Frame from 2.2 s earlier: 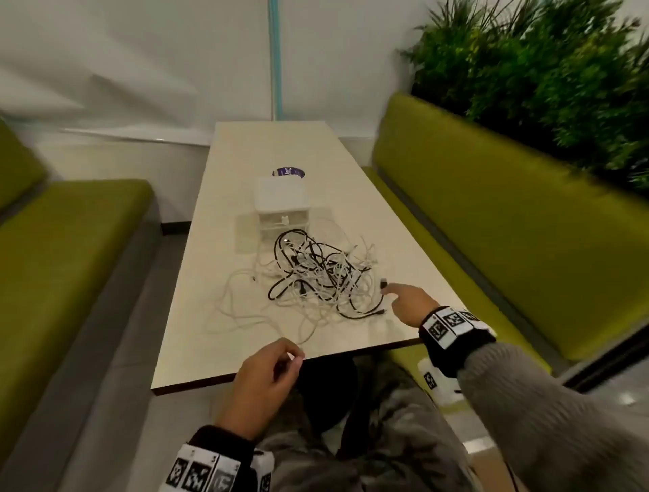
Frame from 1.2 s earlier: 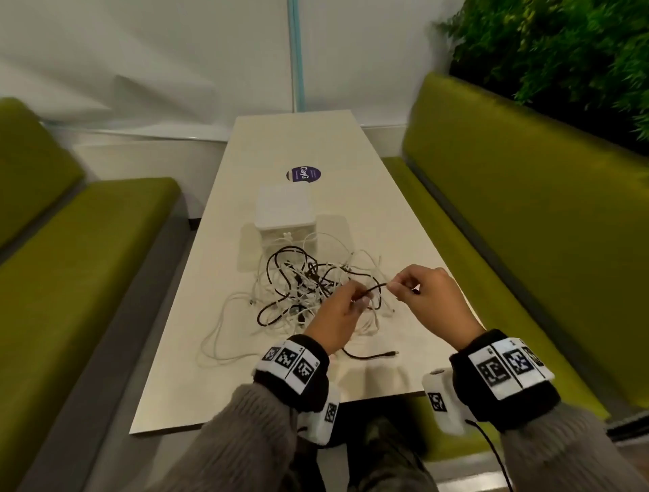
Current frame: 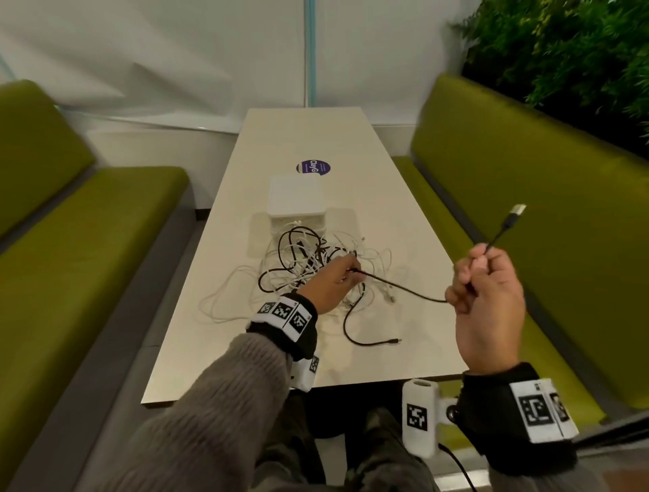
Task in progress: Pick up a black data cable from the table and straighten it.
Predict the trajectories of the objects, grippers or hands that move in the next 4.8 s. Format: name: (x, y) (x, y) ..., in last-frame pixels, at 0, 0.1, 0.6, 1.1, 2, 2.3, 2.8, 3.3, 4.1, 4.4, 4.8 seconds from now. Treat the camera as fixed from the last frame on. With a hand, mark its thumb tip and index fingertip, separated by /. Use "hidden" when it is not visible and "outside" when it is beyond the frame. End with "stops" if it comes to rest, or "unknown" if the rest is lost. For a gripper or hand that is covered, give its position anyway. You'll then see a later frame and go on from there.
black USB cable: (401, 288) (394, 306) (351, 326) (365, 247) (317, 252) (313, 256) (352, 235) (419, 227) (363, 268) (367, 239) (376, 238)
left hand: (360, 274)/(360, 275) (354, 275)/(360, 276) (340, 291)/(352, 279) (353, 261)/(346, 269) (334, 283)/(350, 283) (337, 287)/(345, 281) (344, 280)/(354, 283) (337, 287)/(345, 271) (338, 284)/(340, 263) (336, 285)/(334, 271) (339, 294)/(331, 271)
right hand: (475, 261)/(469, 257) (453, 266)/(441, 267) (346, 294)/(349, 306) (409, 238)/(395, 249) (319, 280)/(320, 273) (319, 289)/(327, 279) (353, 252)/(357, 249) (467, 184)/(475, 181) (345, 266)/(352, 250) (366, 242)/(364, 247) (384, 234)/(376, 240)

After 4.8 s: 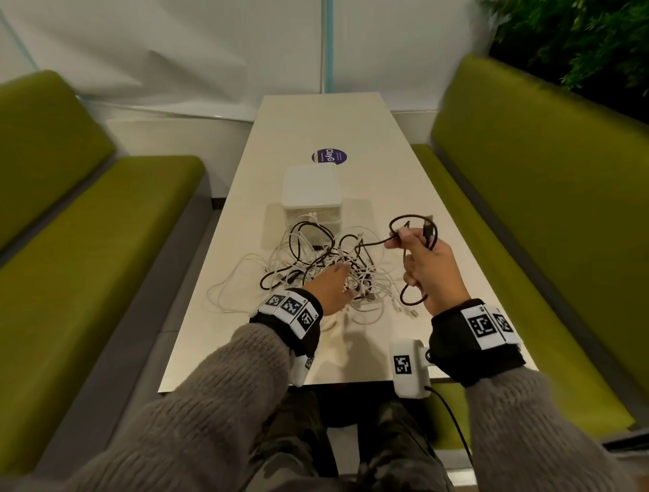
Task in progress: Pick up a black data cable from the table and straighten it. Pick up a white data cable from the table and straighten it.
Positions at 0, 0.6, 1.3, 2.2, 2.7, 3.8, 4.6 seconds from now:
black USB cable: (396, 233) (422, 192) (343, 237) (295, 303) (287, 322) (301, 351) (327, 318)
left hand: (354, 289)/(347, 265) (368, 292)/(355, 251) (277, 238)/(282, 263) (137, 269)/(120, 258) (339, 338)/(332, 360) (309, 327)/(301, 329) (355, 278)/(347, 294)
right hand: (404, 229)/(396, 235) (450, 188)/(434, 193) (366, 242)/(353, 246) (404, 291)/(408, 301) (420, 298)/(421, 311) (398, 320)/(384, 318) (375, 256)/(362, 252)

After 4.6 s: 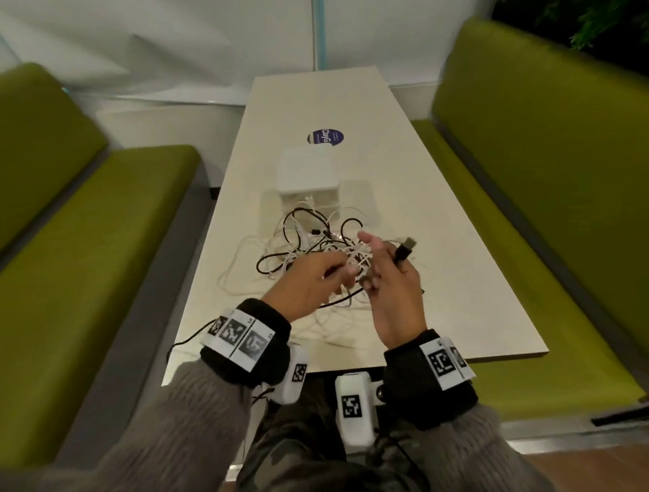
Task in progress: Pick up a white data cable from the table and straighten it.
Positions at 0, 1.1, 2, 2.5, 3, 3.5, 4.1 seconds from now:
black USB cable: (327, 305) (314, 316) (299, 316) (306, 306) (286, 304) (282, 317) (331, 330)
white data cable: (353, 268) (338, 271) (330, 267) (370, 231) (257, 273) (255, 316) (248, 315)
left hand: (354, 263)/(347, 280) (341, 270)/(337, 281) (326, 264)/(325, 280) (314, 264)/(317, 274) (142, 259)/(155, 266) (238, 259)/(223, 239) (326, 318)/(326, 339)
right hand: (374, 239)/(361, 236) (339, 265)/(342, 267) (338, 251)/(337, 266) (414, 239)/(401, 252) (455, 250)/(439, 264) (417, 255)/(406, 277) (464, 259)/(439, 271)

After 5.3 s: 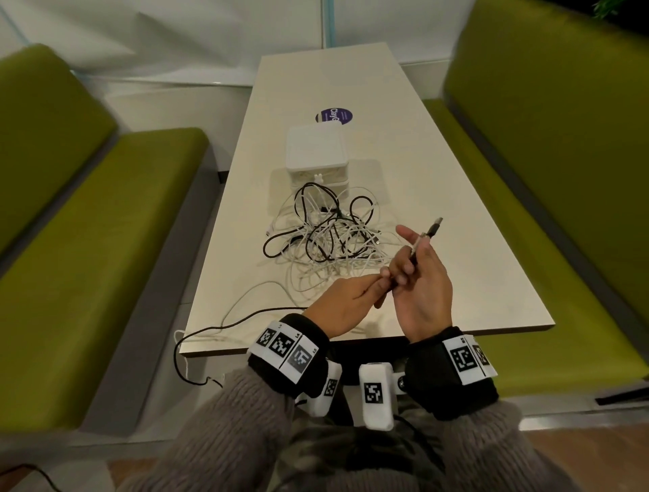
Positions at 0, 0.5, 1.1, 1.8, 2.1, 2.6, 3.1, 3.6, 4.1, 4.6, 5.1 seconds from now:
black USB cable: (302, 308) (361, 314) (369, 303) (359, 301) (350, 295) (350, 276) (349, 309) (381, 315) (358, 293) (326, 305) (317, 298)
white data cable: (279, 285) (372, 304) (382, 299) (369, 293) (360, 284) (365, 272) (362, 305) (389, 309) (364, 286) (328, 295) (322, 293)
white data cable: hidden (403, 285) (386, 225) (389, 250) (395, 252) (412, 235) (395, 280) (410, 288) (426, 248) (347, 236) (347, 242)
tangle of black and white cables: (327, 233) (327, 233) (327, 233) (327, 233) (327, 233) (327, 220) (324, 223) (324, 223) (327, 220) (319, 221) (318, 223)
left hand: (388, 276)/(381, 304) (388, 272)/(404, 269) (385, 222)/(390, 222) (378, 262)/(382, 243) (376, 251)/(384, 241) (348, 232)/(362, 223) (381, 247)/(392, 251) (385, 277)/(392, 278) (347, 232)/(347, 231) (343, 243)/(338, 242) (336, 253)/(341, 243)
right hand: (423, 237)/(396, 232) (443, 287)/(440, 273) (459, 263)/(437, 259) (393, 247)/(382, 249) (423, 243)/(410, 247) (478, 236)/(460, 241) (420, 263)/(411, 259) (425, 264)/(422, 271) (516, 256)/(497, 256) (352, 222)/(357, 240) (344, 236)/(350, 243)

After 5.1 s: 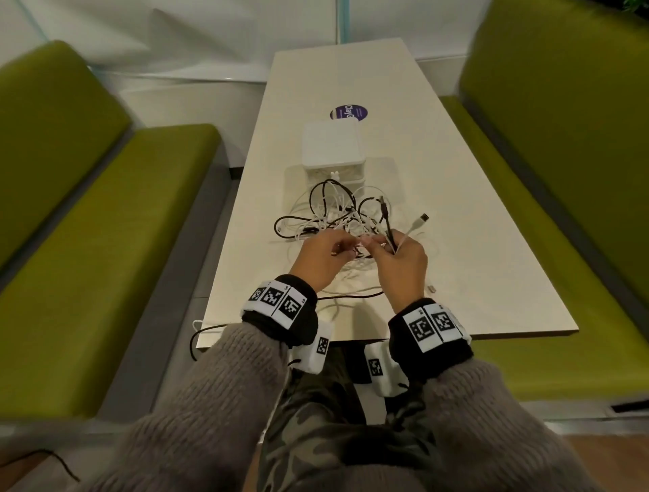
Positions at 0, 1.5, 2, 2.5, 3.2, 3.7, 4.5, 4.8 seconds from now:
black USB cable: (335, 297) (323, 310) (327, 297) (339, 285) (323, 303) (326, 295) (333, 298) (334, 299)
white data cable: (365, 241) (344, 249) (375, 266) (412, 223) (346, 243) (365, 251) (372, 237) (383, 257)
left hand: (354, 252)/(358, 242) (329, 254)/(337, 250) (326, 250)/(340, 246) (335, 239)/(336, 240) (333, 254)/(335, 246) (344, 233)/(341, 222) (335, 241)/(341, 226) (327, 234)/(328, 218)
right hand: (363, 235)/(368, 242) (328, 249)/(348, 266) (369, 237)/(370, 247) (443, 215)/(449, 234) (341, 249)/(350, 259) (374, 231)/(370, 239) (390, 234)/(393, 249) (389, 235)/(389, 248)

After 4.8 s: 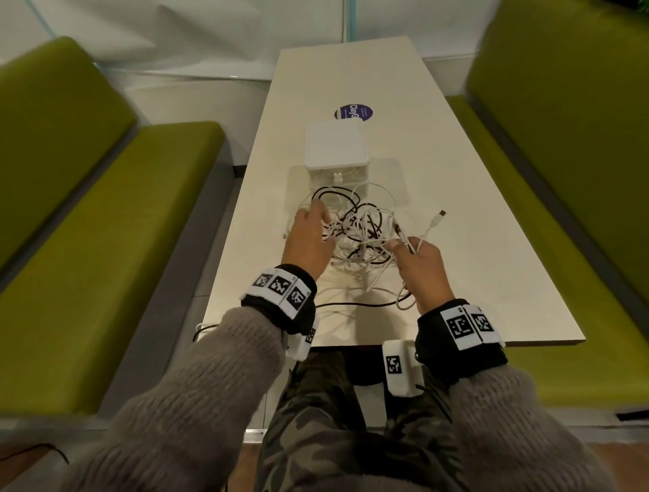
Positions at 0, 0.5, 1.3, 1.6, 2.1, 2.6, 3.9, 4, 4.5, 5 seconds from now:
black USB cable: (335, 303) (340, 302) (333, 298) (337, 299) (337, 304) (343, 302) (352, 310) (349, 313) (331, 313) (389, 323)
white data cable: hidden hidden hidden hidden hidden (350, 296) (357, 296) (352, 299) (325, 306) (372, 320)
white data cable: (385, 262) (374, 257) (373, 239) (389, 246) (367, 238) (397, 259) (411, 265) (399, 270) (320, 298) (397, 284)
left hand: (329, 237)/(330, 221) (357, 234)/(352, 234) (339, 220)/(332, 224) (322, 214)/(318, 221) (354, 229)/(359, 226) (335, 229)/(330, 221) (355, 233)/(363, 235) (379, 230)/(379, 240) (233, 250)/(229, 275) (395, 334)/(385, 304)
right hand: (392, 239)/(392, 252) (375, 238)/(376, 242) (363, 237)/(366, 238) (389, 234)/(389, 236) (360, 242)/(362, 249) (389, 239)/(396, 246) (412, 238)/(406, 242) (398, 243)/(395, 247) (424, 236)/(405, 257) (403, 240)/(395, 273)

